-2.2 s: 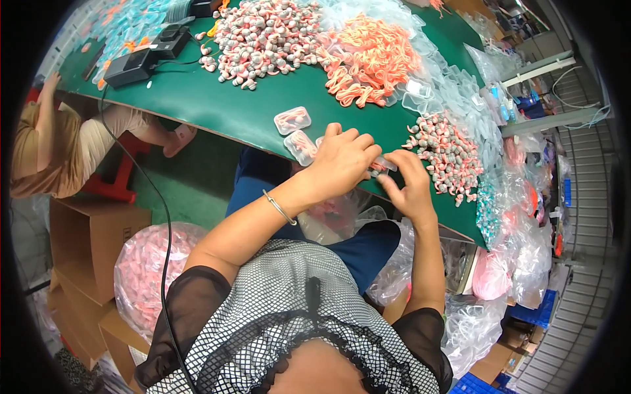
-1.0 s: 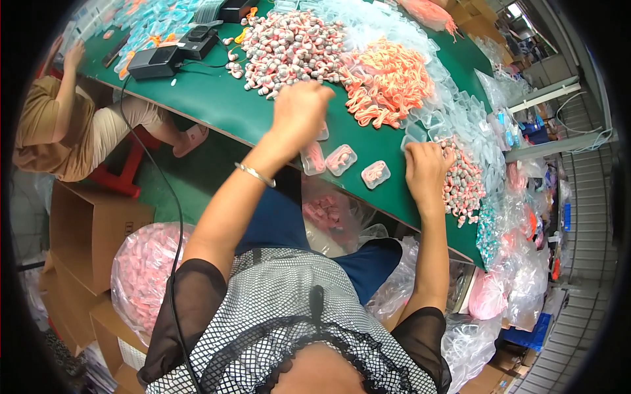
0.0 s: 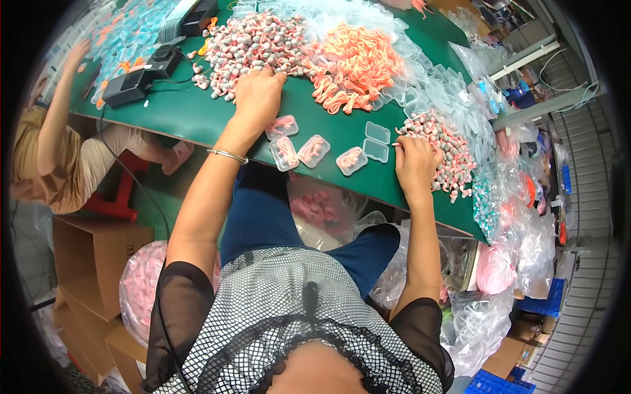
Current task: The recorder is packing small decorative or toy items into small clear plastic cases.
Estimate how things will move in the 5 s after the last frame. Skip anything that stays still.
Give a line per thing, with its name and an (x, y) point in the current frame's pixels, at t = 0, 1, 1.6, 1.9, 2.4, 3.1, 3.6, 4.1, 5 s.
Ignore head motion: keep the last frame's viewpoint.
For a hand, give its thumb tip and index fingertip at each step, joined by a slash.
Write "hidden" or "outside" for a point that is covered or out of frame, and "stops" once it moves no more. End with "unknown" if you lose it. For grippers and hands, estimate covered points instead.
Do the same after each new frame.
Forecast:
gray and pink earplug: hidden hidden hidden hidden hidden (382, 97) (386, 139) (371, 142) hidden
left hand: (276, 86)/(277, 84) (375, 151)/(374, 145) (299, 129)/(295, 118) (294, 111)/(288, 110) (282, 103)/(277, 101) (268, 119)/(270, 105) (361, 146)/(374, 127) (358, 153)/(368, 134) (362, 154)/(367, 139)
right hand: (398, 147)/(400, 140) (384, 154)/(383, 147) (379, 114)/(371, 103) (346, 97)/(346, 92) (73, 347)/(62, 336) (385, 103)/(382, 97) (389, 144)/(392, 138) (380, 144)/(382, 140) (379, 157)/(379, 143)

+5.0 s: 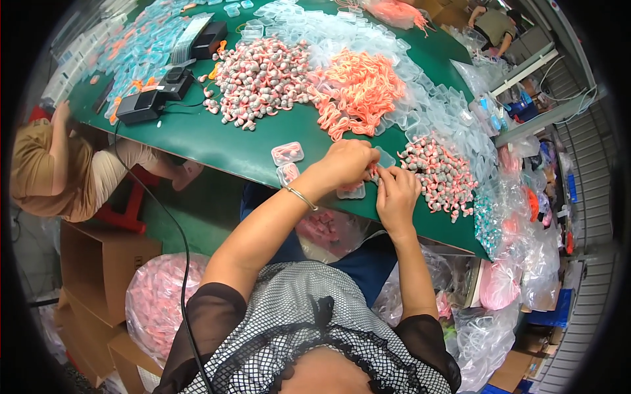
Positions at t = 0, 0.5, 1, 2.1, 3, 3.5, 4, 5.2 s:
clear plastic case with earplugs: (378, 166) (379, 169) (381, 167) (357, 167) stops
clear plastic case with earplugs: hidden hidden hidden (405, 134) (383, 179) (392, 186) (384, 192) (383, 191)
left hand: (365, 178)/(370, 164) (364, 178)/(371, 161) (369, 170)/(373, 159) (292, 115)/(296, 108) (301, 96)/(300, 94) (309, 122)/(313, 116) (320, 129)/(319, 126) (381, 203)/(378, 196)
right hand: (381, 181)/(381, 168) (390, 164)/(395, 155) (381, 174)/(385, 160) (410, 151)/(412, 149) (397, 182)/(393, 171) (400, 197)/(404, 197) (377, 207)/(389, 200) (395, 202)/(396, 198)

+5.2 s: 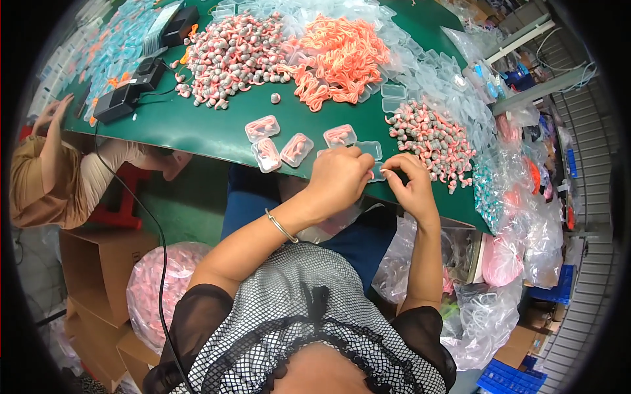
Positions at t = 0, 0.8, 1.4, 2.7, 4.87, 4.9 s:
clear plastic case with earplugs: (372, 162) (373, 160) (376, 159) (374, 158) (373, 150) (371, 145)
left hand: (370, 174)/(366, 167) (365, 184)/(367, 168) (366, 180)/(368, 166) (362, 182)/(366, 159) (327, 164)/(323, 125) (314, 160)/(307, 118)
right hand: (386, 173)/(387, 169) (380, 171)/(382, 166) (384, 170)/(384, 161) (378, 167)/(381, 163) (376, 159)/(380, 144) (375, 153)/(379, 138)

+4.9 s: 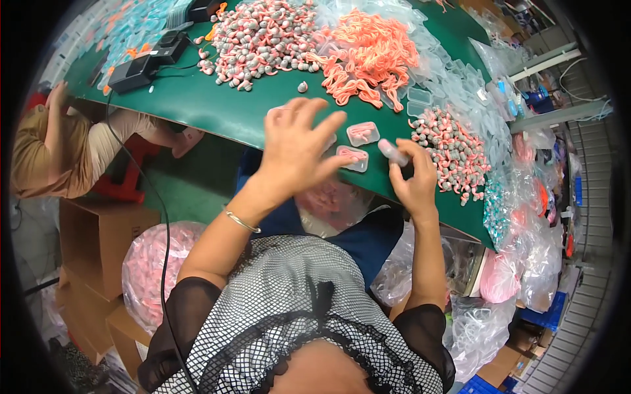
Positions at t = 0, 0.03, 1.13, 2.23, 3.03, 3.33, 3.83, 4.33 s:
clear plastic case with earplugs: (352, 159) (352, 159) (338, 154) hidden hidden hidden hidden hidden
clear plastic case with earplugs: (363, 133) (363, 133) (334, 139) hidden hidden hidden hidden hidden
clear plastic case with earplugs: (392, 152) (392, 146) (370, 159) (395, 200) hidden hidden hidden hidden
left hand: (346, 160)/(348, 120) (334, 154)/(333, 111) (326, 150)/(329, 125) (364, 208)/(371, 172) (352, 200)/(344, 196) (332, 185)/(327, 177) (309, 181)/(309, 177) (300, 167)/(303, 163)
right hand: (394, 161)/(401, 147) (394, 155)/(400, 141) (356, 171)/(356, 140) (385, 198)/(389, 176) (340, 197)/(331, 193) (327, 189)/(318, 187) (311, 179)/(307, 177) (309, 172)/(310, 168)

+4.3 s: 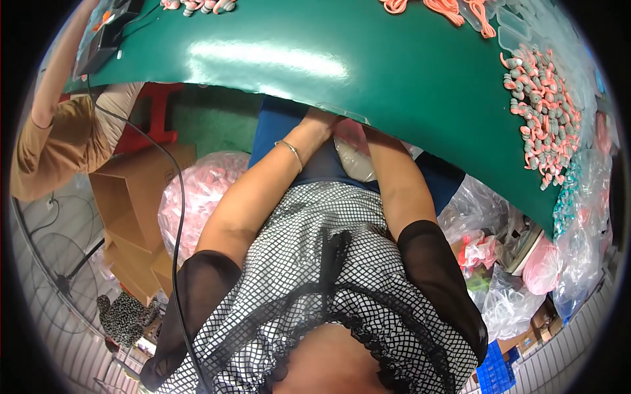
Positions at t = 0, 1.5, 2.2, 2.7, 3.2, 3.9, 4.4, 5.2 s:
clear plastic case with earplugs: (513, 31) (513, 31) (483, 58) (434, 75) stops
gray and pink earplug: hidden hidden (361, 7) (393, 40) (423, 80) (419, 93) hidden hidden
gray and pink earplug: hidden hidden hidden (507, 62) (446, 95) (438, 100) (434, 95) hidden
coiled orange cord: hidden hidden hidden (484, 14) (484, 14) (484, 14) (482, 13) (428, 91)
left hand: (343, 86)/(347, 81) (337, 6)/outside (360, 15)/(358, 5) (381, 48)/(380, 44) (422, 89)/(415, 72) (420, 111)/(418, 83) (423, 112)/(426, 75) (422, 111)/(426, 71)
right hand: (357, 88)/(358, 82) (516, 53)/(517, 43) (489, 63)/(493, 53) (509, 59)/(513, 50) (454, 105)/(458, 101) (443, 107)/(448, 96) (484, 30)/(487, 22) (450, 100)/(446, 89)

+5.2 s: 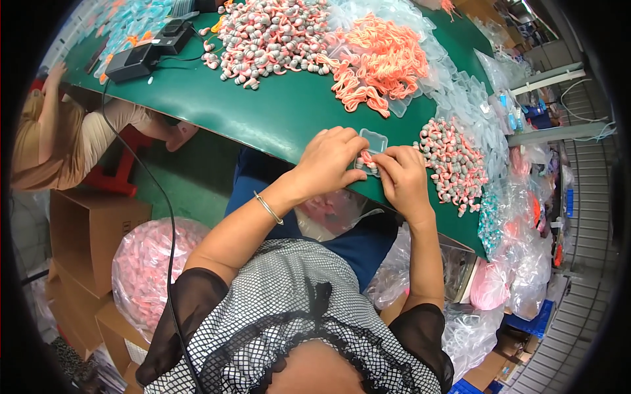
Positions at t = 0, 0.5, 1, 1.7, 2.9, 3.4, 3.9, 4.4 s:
clear plastic case with earplugs: (370, 154) (372, 157) (372, 161) (368, 169) (359, 149) stops
coiled orange cord: (367, 159) (369, 160) hidden hidden (356, 146) (352, 144) stops
left hand: (362, 176)/(365, 149) (366, 174)/(370, 142) (364, 167)/(364, 152) (365, 177)/(359, 161) (351, 162)/(357, 133) (352, 159)/(355, 129) stops
right hand: (380, 167)/(378, 159) (385, 149)/(389, 138) (371, 168)/(375, 153) (367, 174)/(371, 159) (363, 160)/(370, 136) (361, 158)/(360, 141) (361, 157)/(356, 141) (363, 162)/(358, 144)

